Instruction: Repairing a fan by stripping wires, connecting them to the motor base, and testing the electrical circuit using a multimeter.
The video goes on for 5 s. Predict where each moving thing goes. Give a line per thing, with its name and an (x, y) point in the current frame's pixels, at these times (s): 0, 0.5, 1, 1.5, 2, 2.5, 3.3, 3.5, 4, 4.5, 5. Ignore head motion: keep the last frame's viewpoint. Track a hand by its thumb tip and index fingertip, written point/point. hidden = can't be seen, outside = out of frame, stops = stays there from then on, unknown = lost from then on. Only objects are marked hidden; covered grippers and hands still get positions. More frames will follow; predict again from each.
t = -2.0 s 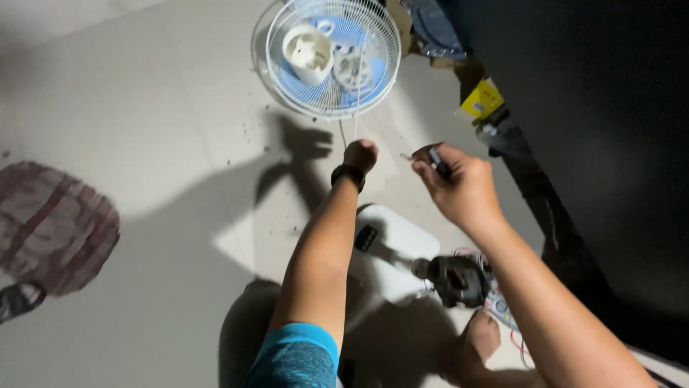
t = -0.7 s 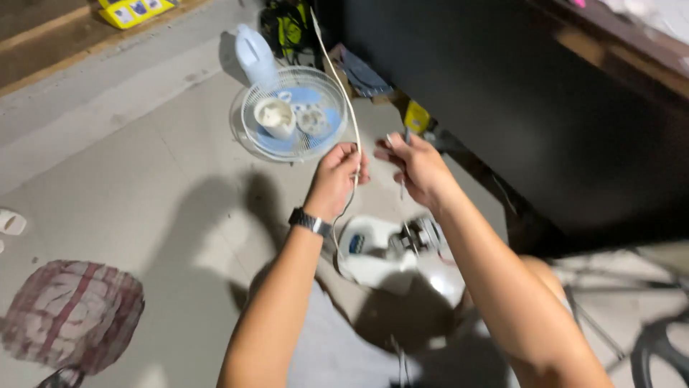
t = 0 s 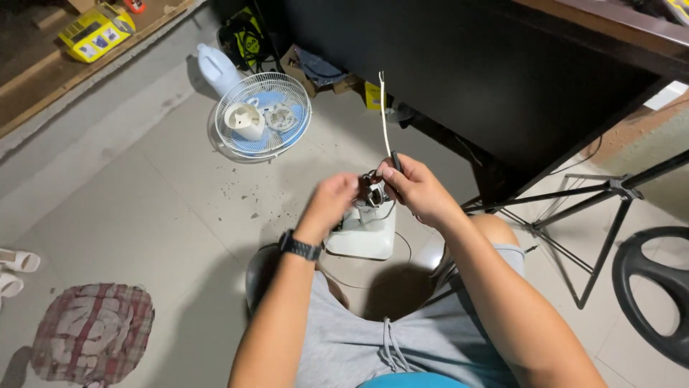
white power cord: (386, 145) (372, 153) (396, 160) (394, 162) (392, 165) (387, 173) (388, 173) (387, 173) (386, 179) (387, 177) (392, 162)
black-handled screwdriver: (396, 164) (395, 171) (432, 149) (432, 149) (424, 151) (427, 155) (426, 158) (427, 159) outside (604, 0) (647, 24)
left hand: (359, 185)/(363, 181) (366, 110)/(371, 103) (395, 154)/(397, 156) (395, 144)/(399, 148) (401, 147)/(403, 147) (403, 146)/(404, 148) (403, 151)/(405, 151) (400, 147)/(401, 145) (395, 150)/(402, 142) (395, 148)/(401, 141) (393, 140)/(396, 138)
right hand: (382, 168)/(379, 174) (387, 178)/(388, 180) (409, 152)/(411, 147) (410, 151)/(414, 146) (408, 153)/(411, 149) (413, 156)/(412, 160) (412, 156)/(417, 165) (410, 160)/(413, 161) (590, 16)/(588, 9) (590, 7)/(600, 3) (664, 10)/outside

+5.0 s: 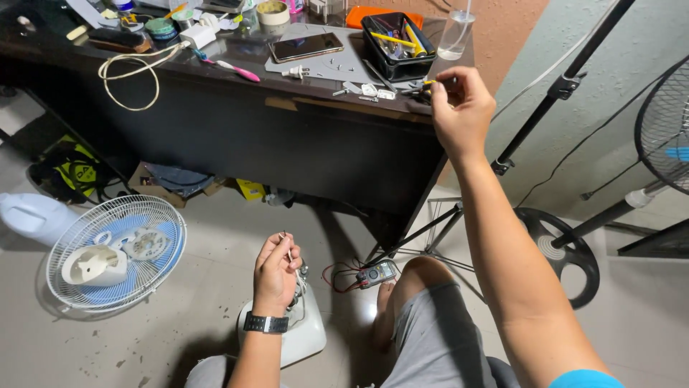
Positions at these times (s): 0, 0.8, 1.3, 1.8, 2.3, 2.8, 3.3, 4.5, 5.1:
white power cord: (293, 264) (297, 265) (306, 270) (315, 252) (319, 254) (312, 251) (308, 261) (308, 248) (307, 245)
left hand: (286, 239)/(287, 235) (296, 236)/(294, 230) (309, 248)/(306, 242) (313, 250)/(313, 247) (315, 250)/(320, 248) (314, 245)/(315, 241) (306, 244)/(308, 246) (305, 239)/(312, 235) (306, 238)/(312, 234)
right hand: (435, 84)/(439, 75) (435, 109)/(429, 101) (314, 242)/(308, 244) (317, 244)/(316, 245) (326, 233)/(320, 233) (327, 238)/(324, 242) (316, 248)/(317, 252) (410, 73)/(405, 67) (403, 65)/(406, 72)

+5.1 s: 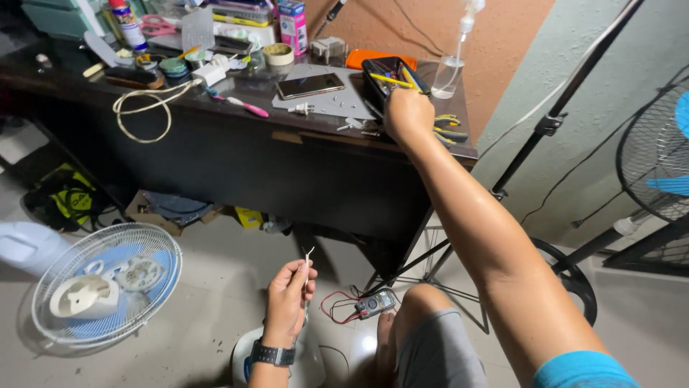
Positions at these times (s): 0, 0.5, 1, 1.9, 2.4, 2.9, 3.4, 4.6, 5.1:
white power cord: (306, 275) (303, 271) (305, 278) (295, 310) (304, 309) stops
silver craft knife: (374, 110) (384, 122) (345, 229) (334, 260) (340, 291) (342, 292) (340, 294) (340, 300) (341, 301)
left hand: (304, 268)/(310, 264) (302, 270)/(307, 263) (304, 284)/(307, 280) (285, 312)/(291, 313) (296, 311)/(298, 312) (299, 313)/(301, 314) stops
right hand: (397, 105)/(400, 111) (405, 147)/(398, 136) (354, 216)/(353, 220) (318, 268)/(322, 263) (317, 298)/(326, 296) (322, 299)/(327, 298) (321, 302)/(327, 300) (321, 305)/(328, 305) (321, 306)/(328, 307)

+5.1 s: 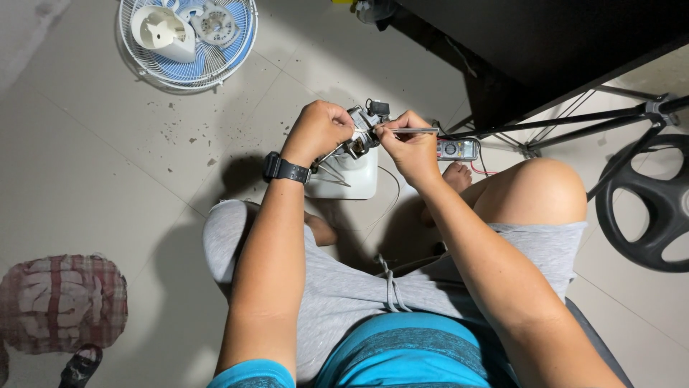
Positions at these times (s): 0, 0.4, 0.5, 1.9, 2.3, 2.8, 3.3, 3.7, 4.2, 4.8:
white power cord: (357, 130) (357, 131) (357, 131) (355, 132) (355, 133) (371, 114) (377, 119) (375, 127) (372, 125) (368, 129)
silver craft knife: (405, 130) (405, 132) (405, 132) (403, 132) (407, 128) (429, 118) (414, 119) (404, 123) (399, 126) (422, 125)
left hand: (349, 131)/(350, 132) (349, 131)/(350, 132) (349, 132)/(350, 132) (349, 135)/(348, 133) (348, 136)/(347, 133) (363, 124)/(365, 117) (371, 125)/(376, 114) (373, 111)/(377, 117) (367, 109)/(373, 114) (364, 106)/(367, 109)
right hand: (380, 130)/(387, 132) (379, 131)/(387, 133) (379, 131)/(387, 134) (379, 133)/(386, 135) (381, 128)/(389, 131) (411, 105)/(404, 99) (389, 113)/(386, 116) (381, 118)/(381, 125) (380, 116)/(379, 121) (396, 120)/(391, 118)

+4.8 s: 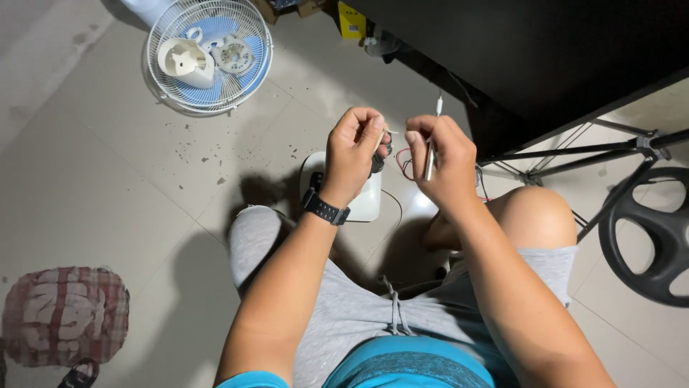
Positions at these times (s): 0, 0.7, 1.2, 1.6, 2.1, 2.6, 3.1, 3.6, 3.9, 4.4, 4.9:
white power cord: (380, 139) (385, 146) (386, 148) (383, 150) (380, 155) (381, 147) (382, 135) (390, 134) (384, 137) (381, 132) (387, 126)
silver craft knife: (434, 138) (424, 134) (421, 135) (417, 140) (430, 139) (417, 140) (409, 144) (413, 144) (404, 148) (405, 141) (416, 136)
left hand: (377, 117)/(380, 120) (385, 128)/(389, 126) (392, 128)/(392, 127) (380, 121)/(382, 124) (390, 131)/(392, 132) (388, 123)/(391, 124) (378, 115)/(380, 112) (390, 126)/(385, 128) (378, 134)/(382, 138) (372, 122)/(383, 126) (380, 113)/(388, 122)
right hand: (408, 132)/(404, 130) (401, 129)/(401, 135) (401, 129)/(399, 137) (395, 135)/(393, 144) (407, 132)/(398, 123) (396, 136)/(394, 138) (387, 142)/(386, 142) (393, 137)/(391, 150) (389, 140)/(382, 152) (383, 134)/(378, 145) (396, 126)/(390, 137)

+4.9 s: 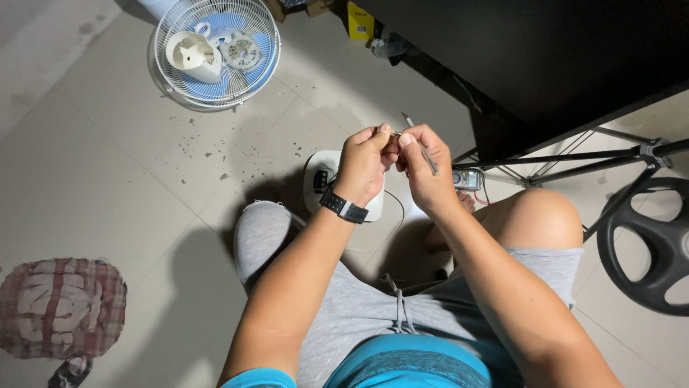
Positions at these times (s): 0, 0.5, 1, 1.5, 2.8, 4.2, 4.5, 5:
white power cord: (393, 135) (392, 143) (390, 154) (388, 153) (386, 159) (371, 147) (365, 137) (364, 141)
silver craft knife: (421, 145) (438, 142) (427, 146) (426, 145) (421, 146) (409, 149) (433, 137) (416, 143)
left hand: (386, 123)/(393, 131) (389, 125)/(393, 137) (391, 131)/(397, 143) (391, 128)/(392, 144) (391, 133)/(396, 147) (379, 145)/(386, 135) (361, 142)/(366, 135) (360, 134)/(363, 134)
right hand: (402, 135)/(395, 145) (421, 134)/(409, 130) (403, 138)/(397, 138) (402, 137)/(400, 140) (394, 144)/(397, 144) (385, 141)/(384, 144) (429, 119)/(423, 114) (397, 132)/(395, 129)

